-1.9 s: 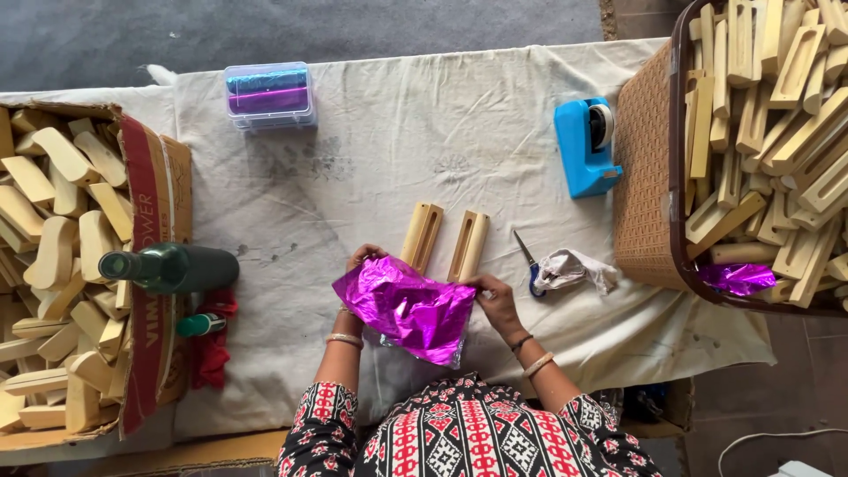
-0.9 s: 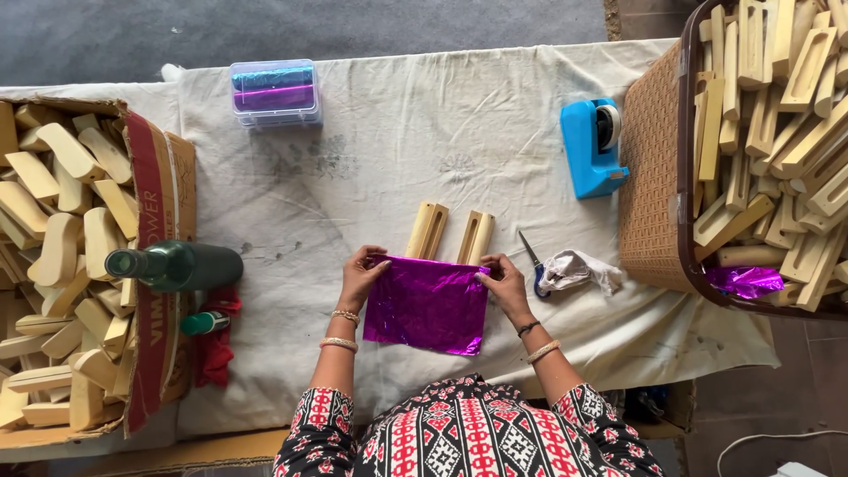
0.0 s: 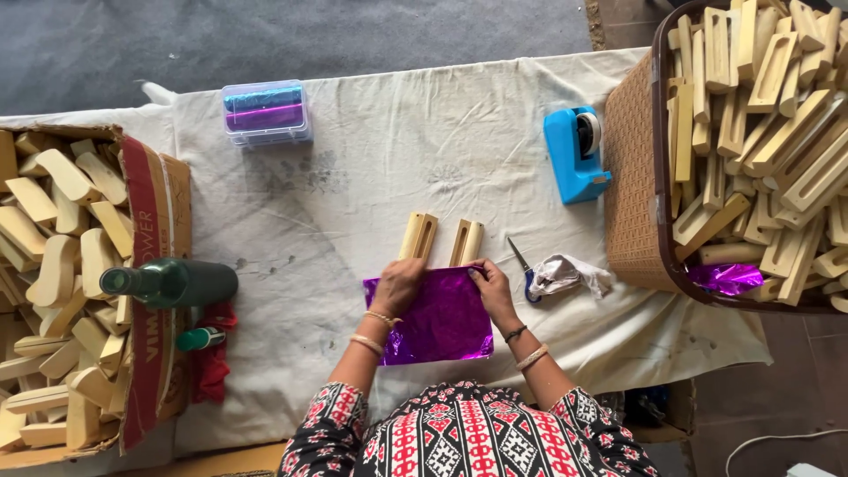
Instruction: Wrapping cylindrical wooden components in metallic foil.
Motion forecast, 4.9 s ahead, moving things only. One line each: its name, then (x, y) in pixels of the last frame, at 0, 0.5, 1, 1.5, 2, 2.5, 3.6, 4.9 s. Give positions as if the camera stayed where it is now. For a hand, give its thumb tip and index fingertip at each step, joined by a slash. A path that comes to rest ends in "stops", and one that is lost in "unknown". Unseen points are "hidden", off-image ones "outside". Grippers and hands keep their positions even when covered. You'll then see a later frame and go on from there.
purple and silver foil sheet: (431, 315) (432, 308) (427, 308) (432, 308) (429, 301) (424, 300) (415, 282) (440, 289)
blue-handled scissors: (526, 269) (526, 269) (526, 269) (530, 272) (523, 297) (514, 306) stops
crumpled white rag: (568, 276) (568, 276) (596, 276) stops
left hand: (426, 269)/(419, 272) (427, 267)/(412, 248) (443, 269)/(438, 261) (445, 270)/(443, 263) (448, 276)/(445, 270) (451, 280)/(449, 272) (465, 292)/(466, 283) (474, 288)/(493, 263)
right hand: (469, 269)/(465, 267) (467, 270)/(461, 267) (554, 270)/(562, 259) (533, 300)/(535, 274) (550, 314)/(519, 291) (544, 317)/(510, 304) (532, 321)/(508, 308) (527, 318)/(509, 308)

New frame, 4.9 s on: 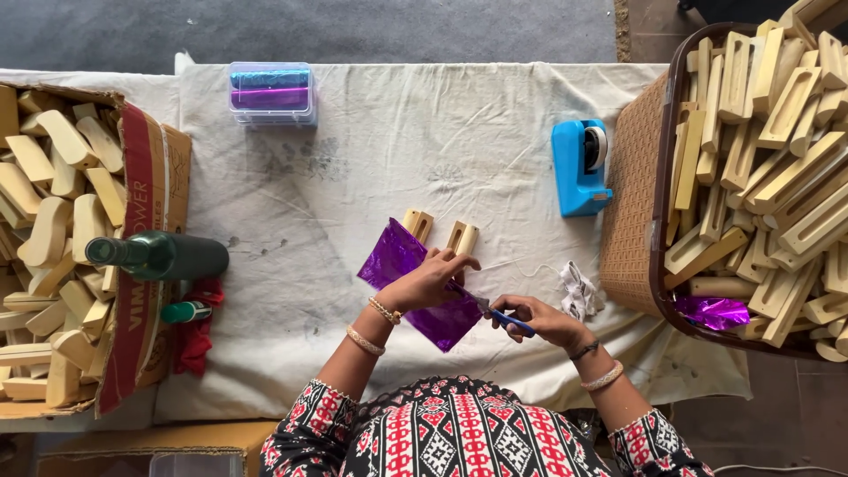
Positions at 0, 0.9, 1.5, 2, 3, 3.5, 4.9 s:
purple and silver foil sheet: (421, 291) (432, 304) (435, 302) (439, 309) (455, 313) (448, 309) (448, 302)
left hand: (456, 293)/(478, 270) (455, 293)/(473, 266) (442, 289)/(445, 283) (448, 289)/(453, 282) (439, 285)/(439, 278) (443, 286)/(444, 277) (444, 282)/(445, 275)

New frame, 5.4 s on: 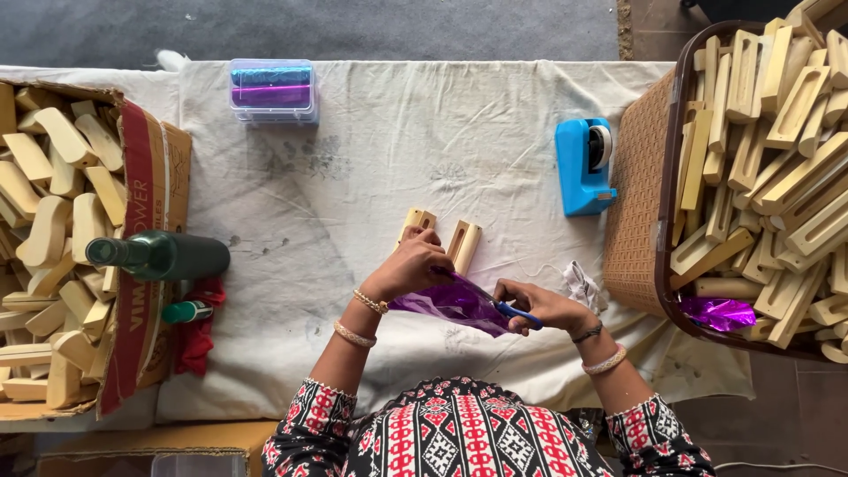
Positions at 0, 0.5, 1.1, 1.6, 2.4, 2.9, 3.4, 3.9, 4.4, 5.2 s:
purple and silver foil sheet: (452, 303) (461, 310) (468, 303) (456, 321) (457, 320) (464, 325) (459, 319) (472, 323) (464, 344) (464, 344)
purple and silver foil piece: hidden hidden hidden hidden hidden hidden hidden hidden (490, 299) (571, 249)
blue-handled scissors: (501, 306) (499, 308) (494, 303) (492, 305) (491, 301) (490, 301) (489, 298) (492, 298) (542, 275) (575, 242)
left hand: (446, 285)/(447, 276) (452, 290)/(454, 281) (448, 285)/(458, 260) (437, 278)/(441, 230) (446, 280)/(452, 217) (451, 284)/(463, 220) (451, 284)/(459, 217) (461, 288)/(471, 221) (481, 269)/(488, 254) (520, 253)/(529, 235)
right hand: (507, 329)/(497, 307) (509, 332)/(499, 303) (504, 328)/(496, 303) (501, 332)/(490, 304) (500, 325)/(486, 301) (492, 330)/(484, 300) (500, 322)/(485, 298) (498, 324)/(486, 300) (522, 294)/(532, 272) (581, 250)/(585, 227)

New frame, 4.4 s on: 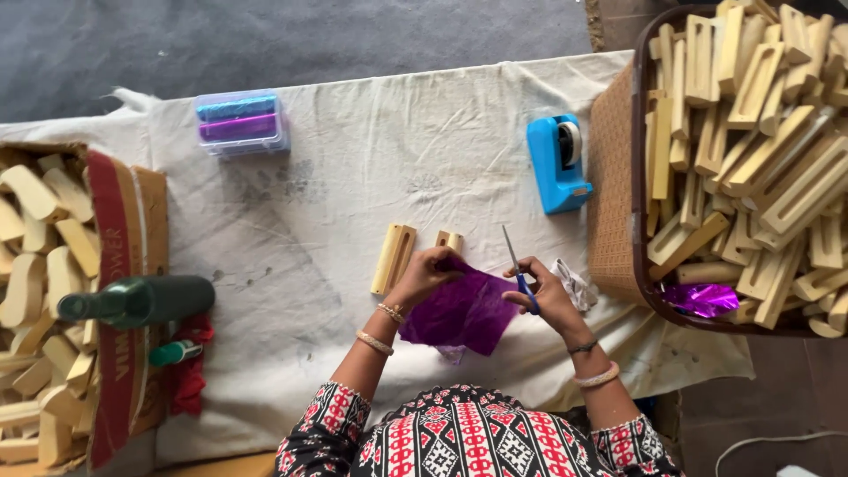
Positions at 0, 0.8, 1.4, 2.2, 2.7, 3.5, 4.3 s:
purple and silver foil sheet: (450, 352) (450, 352) (483, 290) (406, 294) (396, 299) (410, 313) (408, 323)
purple and silver foil piece: (460, 307) (547, 245) (537, 265) stops
blue-handled scissors: (519, 276) (555, 238) (544, 252) (543, 254) (543, 254) hidden hidden
slotted wooden cylinder: (448, 242) (448, 242) (448, 242) (448, 242) (448, 242) (454, 254) (408, 263)
left hand: (461, 276)/(466, 260) (501, 254)/(508, 236) (478, 247)/(485, 222) (372, 276)/(373, 268) (399, 305)/(405, 286) (412, 272)/(391, 244) (395, 280)/(390, 273)
right hand: (503, 296)/(511, 274) (563, 245)/(563, 222) (538, 272)/(546, 249) (428, 282)/(440, 264) (454, 267)/(456, 260) (450, 253)/(453, 242) (429, 255)/(432, 246)

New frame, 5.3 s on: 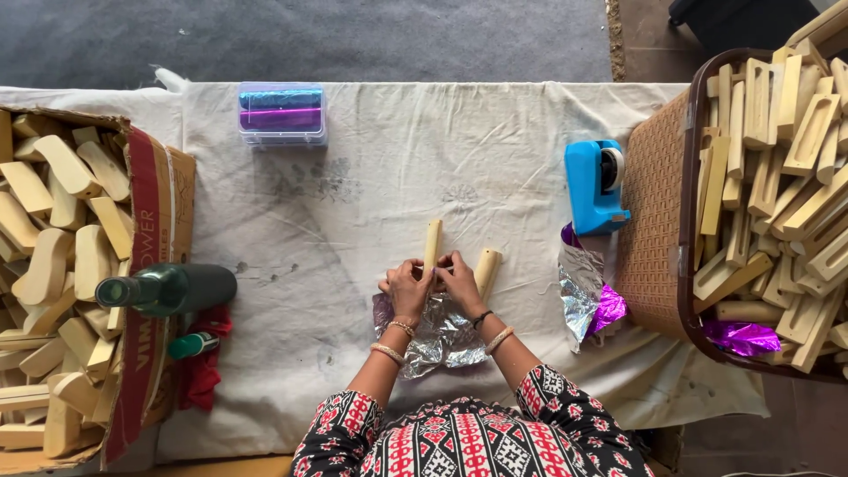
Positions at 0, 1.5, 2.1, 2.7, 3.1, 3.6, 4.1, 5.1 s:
purple and silver foil sheet: (432, 334) (437, 328) (443, 319) (442, 302) (437, 285) stops
slotted wooden cylinder: (432, 249) (440, 252) (448, 249) (499, 229) (428, 273) (422, 278) (435, 285) (436, 286)
slotted wooden cylinder: (485, 273) (485, 273) (485, 273) (485, 273) (485, 273) (485, 273) (485, 273) (503, 271)
left hand: (433, 268)/(424, 265) (437, 280)/(428, 256) (421, 295)/(413, 275) (396, 276)/(408, 266) (391, 252)/(397, 245) (411, 288)/(416, 267) stops
right hand: (434, 266)/(441, 262) (438, 256)/(441, 248) (447, 248)/(450, 238) (504, 231)/(504, 213) (437, 285)/(427, 264) (429, 293)/(422, 266) (484, 301)/(492, 283) (490, 287)/(493, 256)

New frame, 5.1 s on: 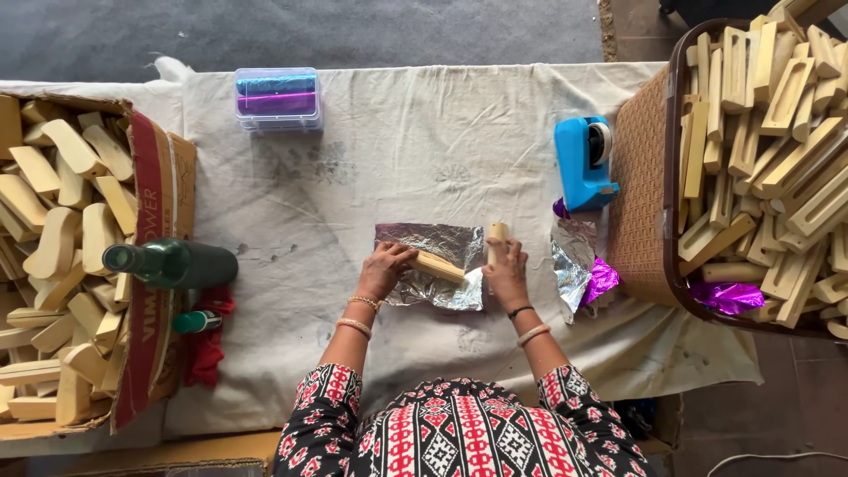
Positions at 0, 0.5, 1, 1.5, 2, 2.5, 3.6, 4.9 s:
left hand: (410, 266)/(416, 252) (409, 264)/(416, 252) (410, 266)/(416, 251) (407, 264)/(407, 241) (402, 259)/(402, 251) (396, 261)/(393, 257) (405, 268)/(412, 247) (403, 265)/(422, 246)
right hand: (486, 268)/(489, 238) (467, 266)/(463, 251) (457, 246)/(459, 238) (449, 283)/(443, 271) (435, 296)/(440, 286) (449, 278)/(434, 265) (446, 290)/(430, 270) (459, 280)/(453, 262)

